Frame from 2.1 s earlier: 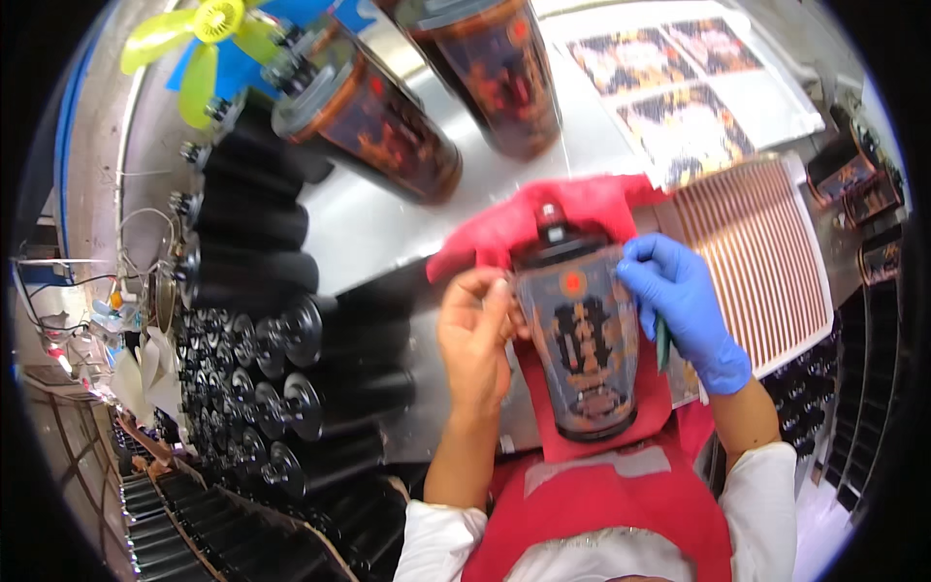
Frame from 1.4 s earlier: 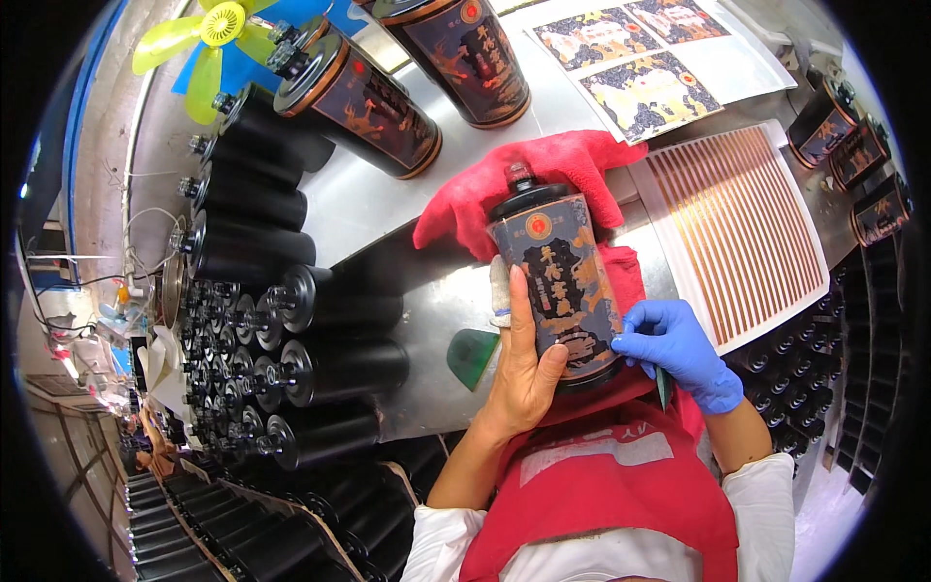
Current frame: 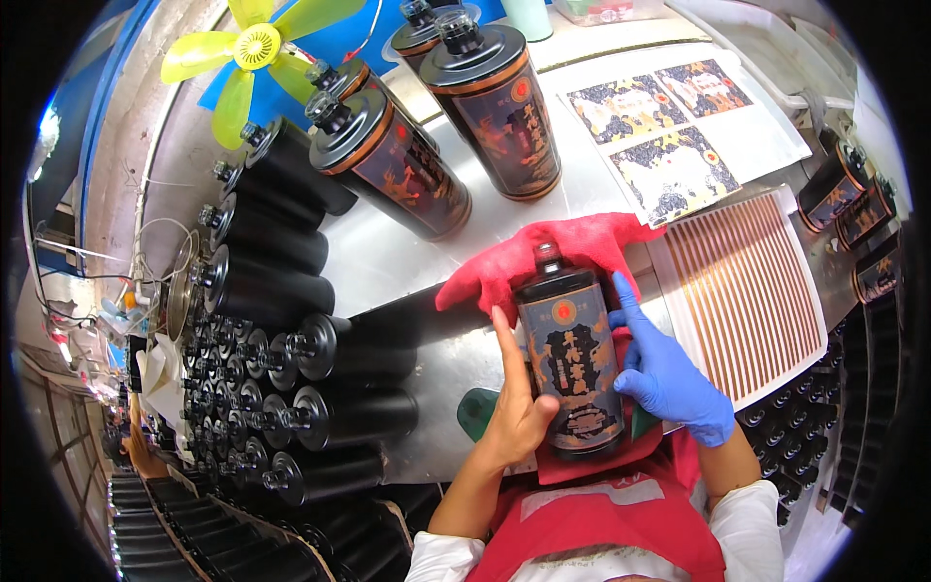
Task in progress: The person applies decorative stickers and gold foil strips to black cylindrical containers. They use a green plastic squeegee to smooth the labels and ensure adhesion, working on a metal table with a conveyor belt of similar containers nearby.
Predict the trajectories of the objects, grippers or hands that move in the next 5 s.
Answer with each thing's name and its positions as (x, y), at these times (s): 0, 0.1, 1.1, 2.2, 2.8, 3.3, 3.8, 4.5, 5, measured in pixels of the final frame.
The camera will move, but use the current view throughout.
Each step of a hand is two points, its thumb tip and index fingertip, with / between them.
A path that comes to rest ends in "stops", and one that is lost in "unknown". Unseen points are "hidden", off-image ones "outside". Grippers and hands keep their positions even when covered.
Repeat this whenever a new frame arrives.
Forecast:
black cylindrical bottle: (573, 359) (572, 358) (594, 347) (568, 358) (579, 358) stops
decorative label sticker: (575, 365) (573, 364) (614, 339) (570, 362) (582, 363) stops
green plastic squeegee: (640, 425) (638, 422) (680, 400) hidden hidden hidden hidden (660, 425) (656, 418)
left hand: (565, 399)/(499, 314) (582, 459)/(504, 341) (611, 443)/(518, 379) (580, 456)/(511, 362) (553, 363)/(524, 303) (550, 358)/(507, 299) (537, 364)/(505, 296) (560, 435)/(517, 359) (518, 402)/(508, 320)
right hand: (600, 383)/(622, 283) (604, 380)/(618, 284) (669, 306)/(613, 341) (612, 446)/(616, 357) (615, 437)/(617, 358) (613, 437)/(616, 357) (649, 400)/(649, 319) (625, 370)/(614, 313) (622, 359)/(614, 301)

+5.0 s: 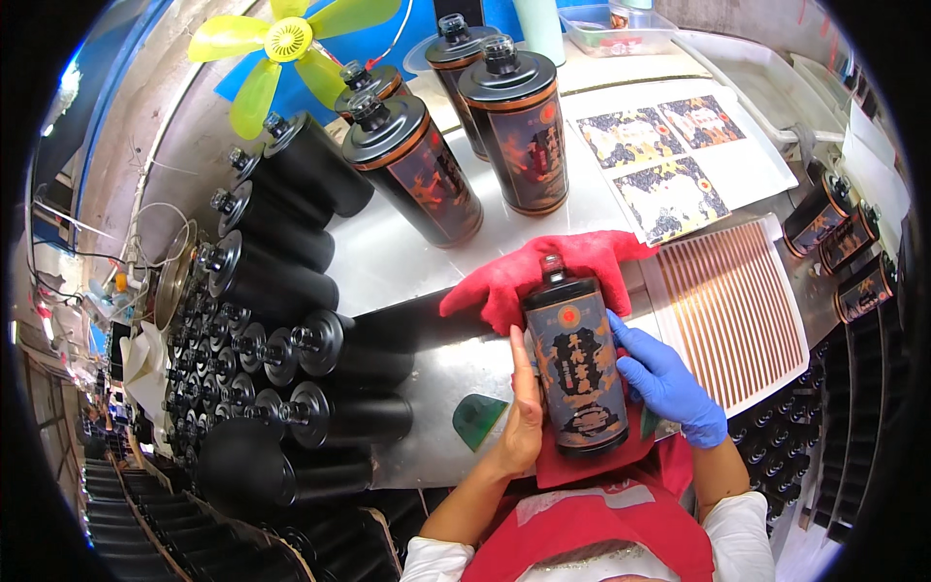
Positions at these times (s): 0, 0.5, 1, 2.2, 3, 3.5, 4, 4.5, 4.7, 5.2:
green plastic squeegee: (649, 422) (645, 424) (641, 409) (636, 402) (643, 426) (639, 403) (686, 353) (550, 309) (552, 311) (597, 337)
green plastic squeegee: (477, 419) (477, 419) (477, 419) (477, 419) (477, 419) (477, 419) (491, 412) (484, 418) (473, 426) (528, 345)
left hand: (527, 399)/(511, 327) (540, 399)/(510, 331) (548, 383)/(502, 313) (570, 362)/(537, 295) (563, 401)/(528, 321) (565, 388)/(518, 305) (513, 411)/(480, 371) (495, 416)/(480, 395) (482, 415)/(466, 403) (538, 319)/(520, 306)
right hand: (618, 366)/(611, 313) (613, 370)/(610, 315) (611, 364)/(617, 288) (591, 376)/(584, 283) (607, 411)/(606, 310) (598, 388)/(599, 280) (695, 276)/(656, 299) (569, 314)/(551, 292) (584, 325)/(556, 320) (596, 323)/(607, 288)

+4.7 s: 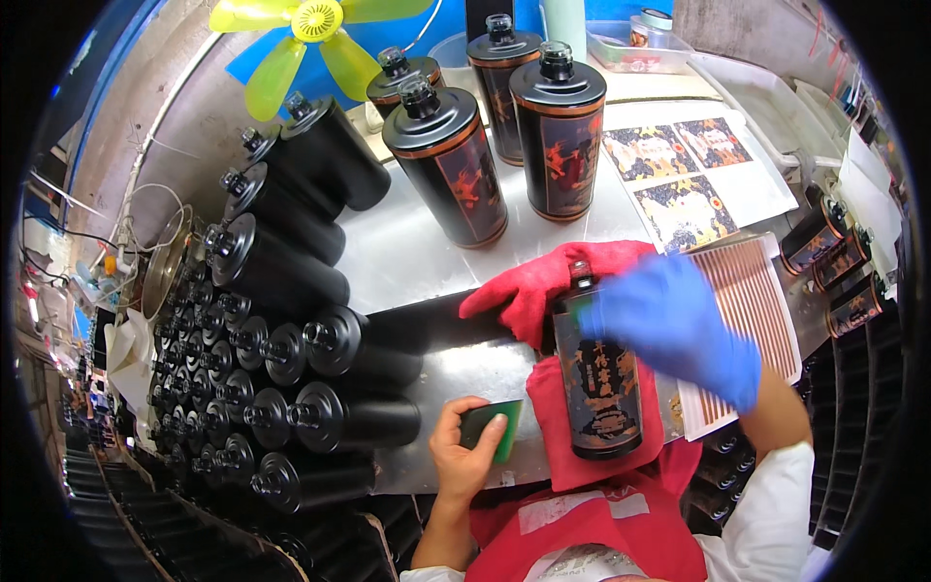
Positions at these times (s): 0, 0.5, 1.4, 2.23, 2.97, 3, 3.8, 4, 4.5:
decorative label sticker: (601, 372) (601, 372) (601, 372) (601, 372) (580, 377) (582, 377) (607, 370) (619, 371) (625, 369)
green plastic squeegee: (586, 314) (625, 340) (647, 366) (645, 368) (621, 352) (620, 311) (612, 451) (620, 304) (618, 328)
green plastic squeegee: (492, 429) (564, 347) (545, 384) hidden (497, 410) stops
left hand: (500, 418)/(484, 405) (570, 321)/(553, 308) (537, 368)/(525, 357) unknown
right hand: (614, 329)/(592, 323) (625, 327)/(636, 294) (650, 347)/(651, 328) (653, 354)/(657, 330) (635, 359)/(635, 337) (632, 317)/(633, 299) (631, 458)/(631, 455) (641, 316)/(646, 301) (638, 342)/(644, 325)

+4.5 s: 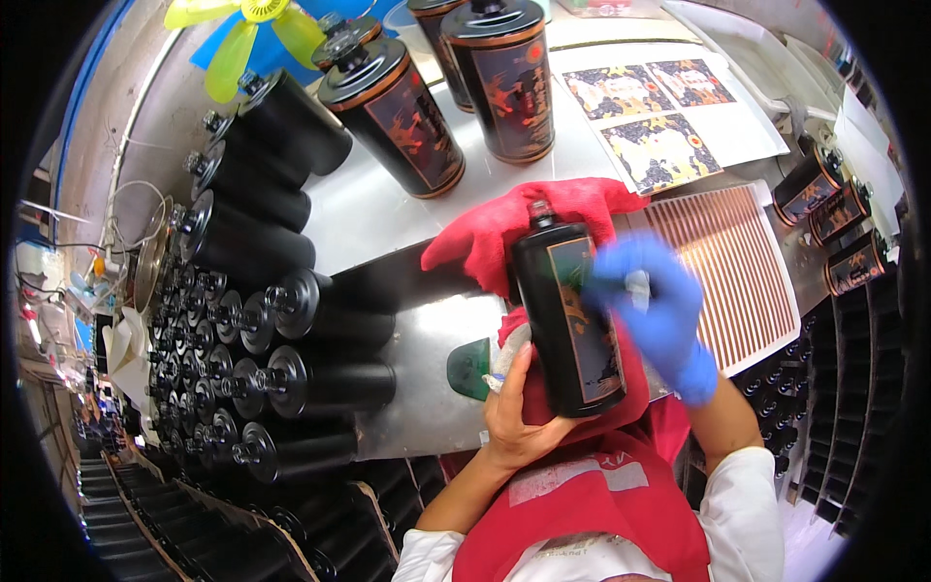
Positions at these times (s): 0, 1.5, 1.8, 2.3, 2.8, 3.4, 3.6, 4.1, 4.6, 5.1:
green plastic squeegee: (573, 272) (706, 440) (685, 429) (732, 463) (784, 417) (818, 291) (785, 271) (765, 249) (763, 248) (741, 252)
gold foil strip: hidden hidden (673, 318) (694, 366) (703, 346) (656, 304) (622, 257) (615, 239) (612, 242) (606, 246)
left hand: (589, 402)/(531, 345) (589, 409)/(524, 332) (582, 409)/(523, 333) (587, 411)/(530, 332) (593, 414)/(526, 342) (549, 359)/(555, 358) (512, 292)/(509, 287) (514, 261)/(512, 260) (511, 257)/(498, 257) (510, 259)/(490, 265)
right hand: (598, 288)/(601, 267) (710, 384)/(701, 397) (690, 379)/(689, 377) (748, 393)/(712, 397) (743, 371)/(745, 369) (748, 236)/(758, 235) (724, 212)/(731, 218) (710, 200)/(716, 210) (711, 202)/(717, 211) (690, 209)/(697, 220)

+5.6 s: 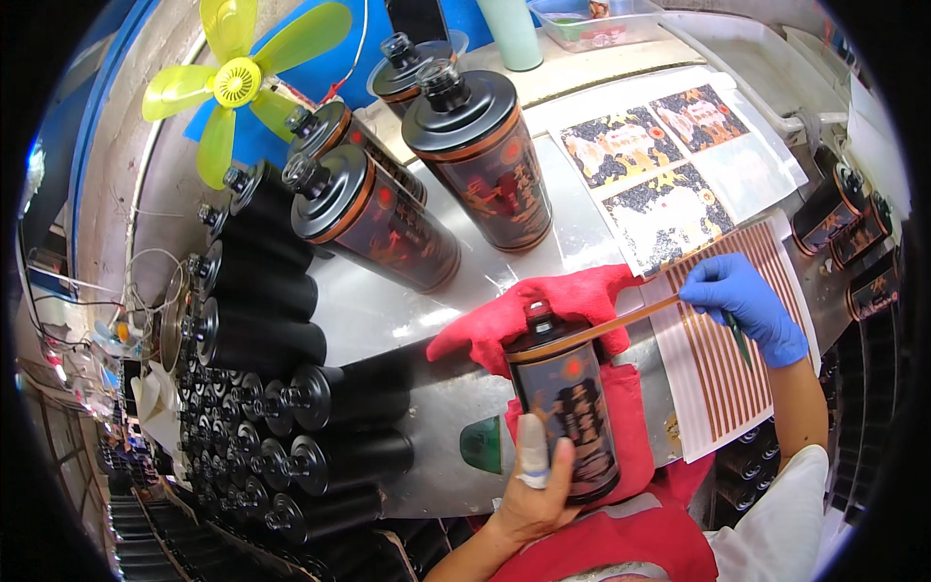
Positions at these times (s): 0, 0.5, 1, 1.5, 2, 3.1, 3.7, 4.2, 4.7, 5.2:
black cylindrical bottle: (566, 410) (563, 406) (569, 404) (570, 406) (586, 401) (566, 412) stops
decorative label sticker: (569, 418) (547, 415) (544, 415) hidden hidden (590, 418) stops
green plastic squeegee: (738, 338) (738, 358) (721, 363) (658, 408) (687, 393) (658, 440) (652, 451) (678, 397) (682, 400) (601, 334)
gold foil strip: (599, 330) (591, 339) (578, 339) (547, 351) (558, 349) (547, 349) (547, 349) (547, 349) (547, 349) (532, 351)
left hand: (590, 482)/(561, 436) (605, 476)/(628, 448) (597, 478)/(614, 456) (626, 487)/(615, 438) (634, 460)/(636, 424) (499, 378)/(450, 332) (532, 349)/(473, 300) (538, 347)/(480, 297) (540, 338)/(482, 290) (637, 504)/(564, 441)
right hand: (683, 292)/(692, 302) (670, 308)/(676, 315) (661, 304)/(662, 312) (586, 352)/(592, 353) (614, 336)/(624, 339) (597, 386)/(603, 388) (592, 401)/(599, 402) (660, 316)/(647, 332) (684, 386)/(668, 358) (603, 336)/(610, 283)

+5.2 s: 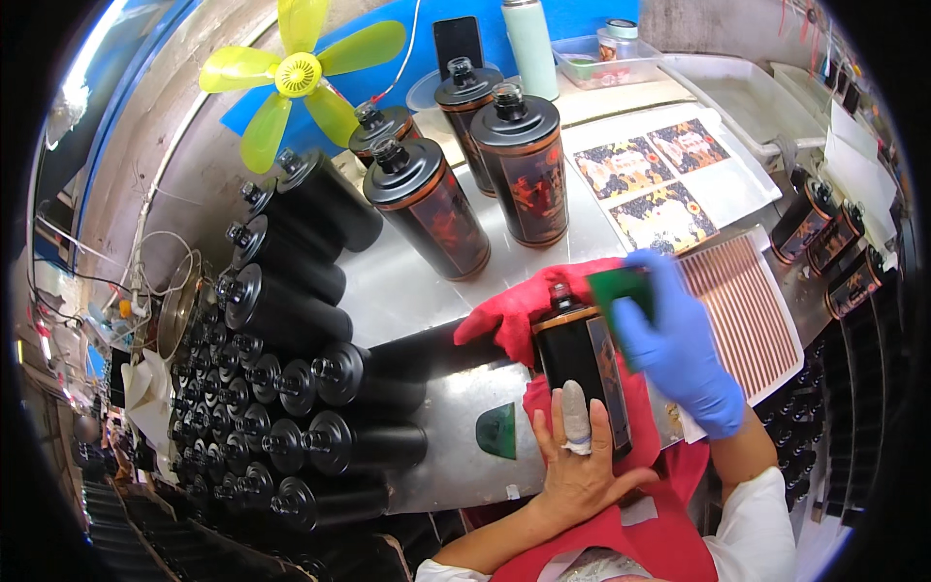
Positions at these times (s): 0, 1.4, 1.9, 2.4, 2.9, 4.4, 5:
decorative label sticker: (610, 383) (574, 384) (588, 392) (603, 400) (618, 409) (598, 381) (602, 394)
green plastic squeegee: (623, 306) (602, 315) (588, 316) (618, 313) (617, 320) (738, 494) hidden
gold foil strip: (566, 319) (556, 323) (545, 321) (562, 319) (565, 317) (576, 307) (581, 321)
left hand: (655, 471)/(594, 399) (627, 447)/(638, 430) (615, 459)/(620, 420) (628, 471)/(608, 422) (609, 463)/(573, 413) (601, 447)/(548, 395) (601, 502)/(548, 403)
right hand: (624, 306)/(629, 264) (604, 313)/(604, 276) (590, 322)/(591, 281) (622, 305)/(628, 276) (620, 307)/(626, 280) (745, 440)/(735, 443) (711, 497)/(712, 487)

